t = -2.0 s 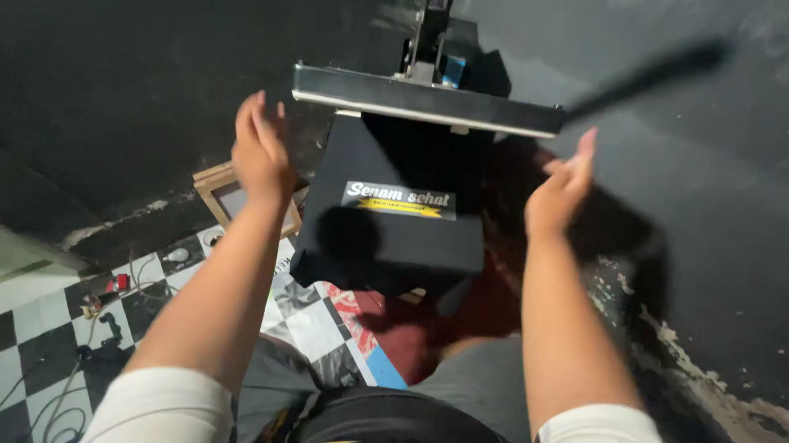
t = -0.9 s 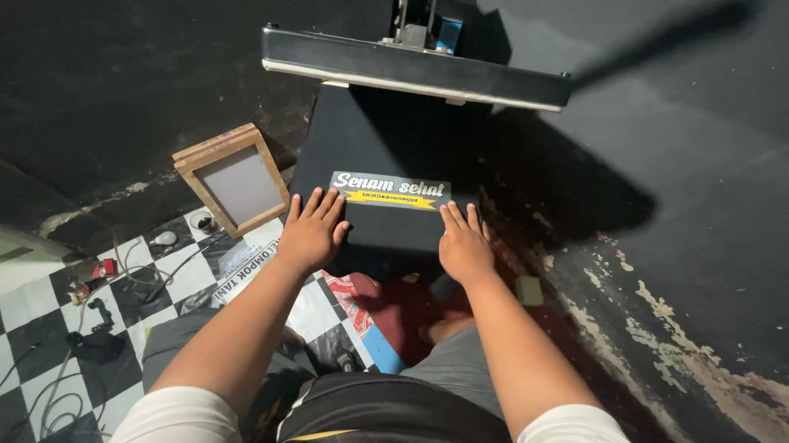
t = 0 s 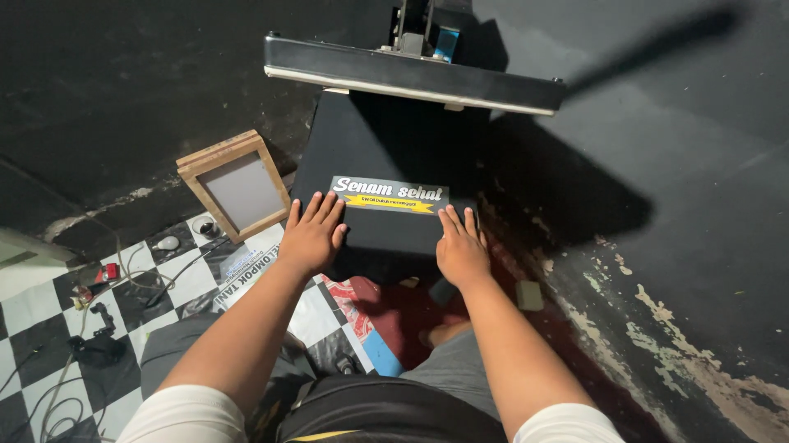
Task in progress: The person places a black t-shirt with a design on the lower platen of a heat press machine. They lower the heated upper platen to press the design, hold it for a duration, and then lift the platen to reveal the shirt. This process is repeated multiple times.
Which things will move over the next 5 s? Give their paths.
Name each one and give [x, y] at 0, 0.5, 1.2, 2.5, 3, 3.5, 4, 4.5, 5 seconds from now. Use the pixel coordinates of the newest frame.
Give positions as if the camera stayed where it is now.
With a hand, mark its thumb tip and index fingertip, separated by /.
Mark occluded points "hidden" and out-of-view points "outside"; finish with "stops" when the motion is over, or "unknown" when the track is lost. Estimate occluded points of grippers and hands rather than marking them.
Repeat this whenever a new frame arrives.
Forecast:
black heat press upper platen with lever handle: [413, 73] [413, 73] [413, 73] [413, 73] [423, 87] [396, 147] [393, 157] [391, 151] [392, 161]
left hand: [346, 227]/[341, 202] [346, 227]/[339, 200] [319, 232]/[318, 205] [264, 111]/[254, 139] [284, 57]/[277, 58] [289, 161]/[267, 179] [297, 198]/[281, 219] [352, 177]/[338, 149] [363, 190]/[351, 163]
right hand: [447, 239]/[442, 212] [447, 239]/[442, 211] [445, 252]/[452, 223] [552, 150]/[547, 144] [547, 103]/[544, 126] [501, 186]/[511, 215] [488, 221]/[493, 240] [439, 197]/[447, 164] [434, 203]/[441, 176]

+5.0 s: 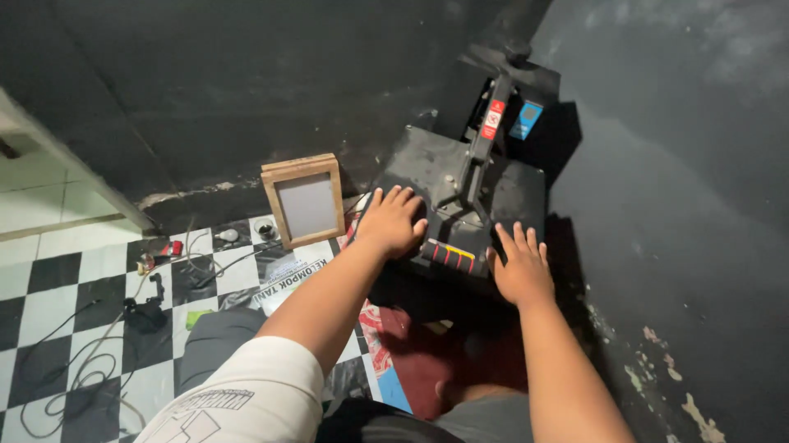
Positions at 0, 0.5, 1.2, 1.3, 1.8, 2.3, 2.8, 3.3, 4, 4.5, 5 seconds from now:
black heat press upper platen with lever handle: [460, 201] [462, 202] [460, 203] [459, 200] [461, 200] [460, 203] [461, 194] [464, 177] [460, 202] [461, 215] [460, 216]
left hand: [428, 221]/[421, 195] [427, 223]/[424, 200] [427, 224]/[424, 186] [426, 224]/[425, 195] [426, 223]/[425, 197] [426, 224]/[424, 201] [427, 220]/[429, 184] [427, 199]/[430, 172] [424, 232]/[428, 203] [431, 249]/[430, 210] [431, 247]/[431, 209]
right hand: [490, 248]/[501, 224] [488, 250]/[497, 226] [489, 249]/[508, 216] [485, 250]/[495, 222] [484, 248]/[496, 223] [482, 249]/[491, 226] [486, 245]/[500, 213] [489, 237]/[496, 204] [491, 274]/[496, 238] [482, 271]/[500, 236] [483, 268]/[503, 232]

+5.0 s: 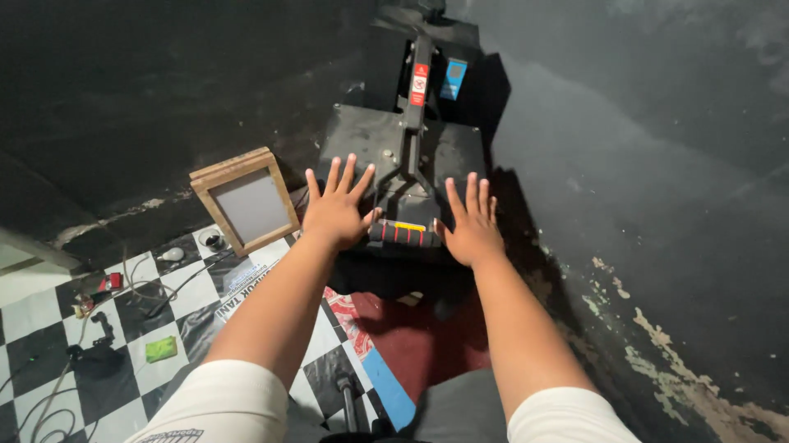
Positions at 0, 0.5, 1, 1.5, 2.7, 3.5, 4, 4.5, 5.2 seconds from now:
right hand: [436, 222]/[450, 182] [436, 220]/[440, 196] [438, 221]/[450, 184] [434, 219]/[439, 195] [435, 218]/[440, 193] [435, 218]/[440, 192] [438, 216]/[448, 179] [434, 217]/[443, 187] [435, 217]/[439, 192]

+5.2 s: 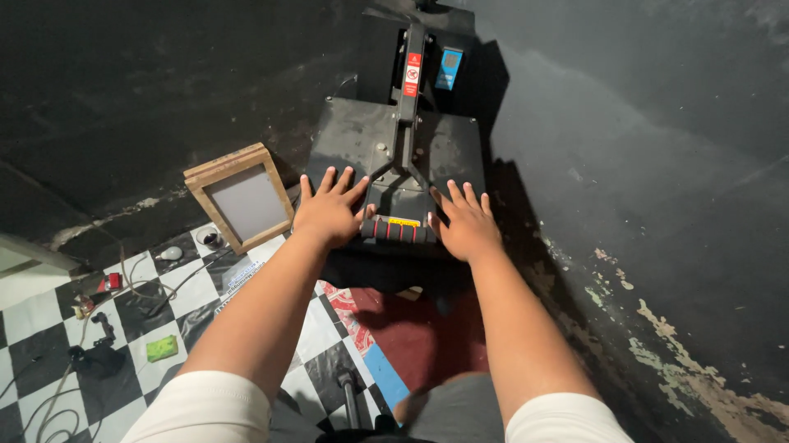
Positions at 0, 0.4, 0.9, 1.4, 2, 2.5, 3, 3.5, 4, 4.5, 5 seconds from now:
left hand: [373, 206]/[366, 182] [368, 225]/[374, 199] [349, 246]/[345, 215] [356, 201]/[351, 179] [350, 202]/[342, 173] [359, 204]/[350, 178] [362, 206]/[352, 178] [363, 207]/[348, 163] [364, 207]/[354, 181] [365, 208]/[352, 164] [365, 199]/[363, 188]
right hand: [430, 216]/[434, 190] [431, 216]/[433, 208] [444, 254]/[449, 223] [441, 205]/[437, 182] [407, 204]/[403, 195] [371, 235]/[381, 226] [370, 236]/[381, 227] [368, 235]/[361, 171] [371, 235]/[380, 230] [371, 232]/[374, 190] [410, 200]/[418, 189]

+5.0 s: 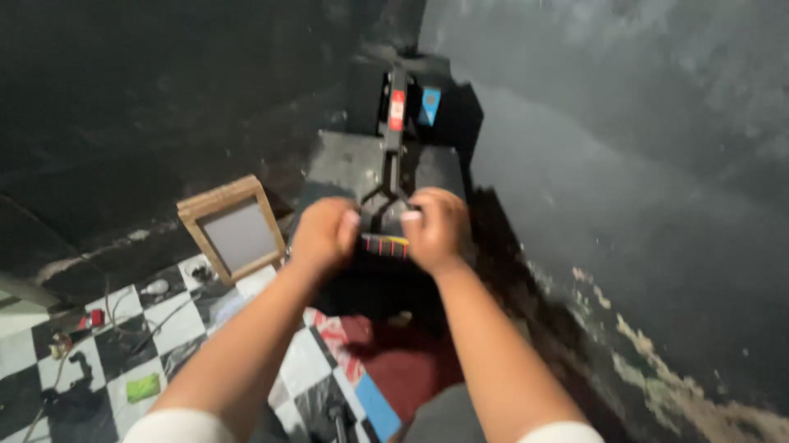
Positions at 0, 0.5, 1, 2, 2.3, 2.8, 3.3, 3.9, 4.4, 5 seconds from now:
left hand: [360, 220]/[358, 211] [426, 262]/[406, 238] [426, 262]/[399, 244] [427, 259]/[400, 243] [428, 267]/[414, 216] [424, 250]/[399, 247] [430, 260]/[413, 220] [425, 253]/[400, 242] [425, 253]/[409, 229] [359, 263]/[361, 236]
right hand: [401, 220]/[408, 211] [423, 241]/[425, 207] [419, 241]/[421, 211] [417, 244]/[424, 211] [418, 250]/[432, 196] [420, 247]/[423, 216] [432, 263]/[429, 198] [427, 250]/[424, 211] [432, 255]/[426, 204] [410, 254]/[408, 234]

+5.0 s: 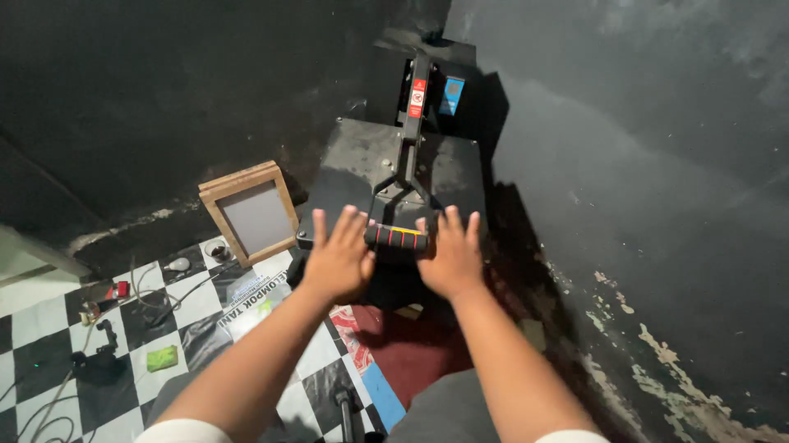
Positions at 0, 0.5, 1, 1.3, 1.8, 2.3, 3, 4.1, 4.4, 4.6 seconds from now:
black heat press upper platen with lever handle: [399, 185] [399, 185] [399, 185] [399, 185] [399, 176] [398, 174] [404, 182] [403, 182] [405, 171] [411, 152]
left hand: [369, 250]/[373, 222] [358, 255]/[354, 224] [340, 198]/[324, 177] [323, 220]/[324, 199] [360, 210]/[351, 187] [358, 207]/[350, 185] [318, 213]/[332, 202] [305, 216]/[322, 205] [303, 197]/[321, 190] [301, 162]/[321, 161]
right hand: [421, 243]/[421, 222] [445, 259]/[449, 232] [469, 218]/[476, 201] [479, 250]/[477, 229] [381, 247]/[391, 227] [387, 226]/[396, 209] [490, 249]/[480, 233] [495, 243]/[480, 231] [501, 226]/[486, 219] [518, 195]/[499, 190]

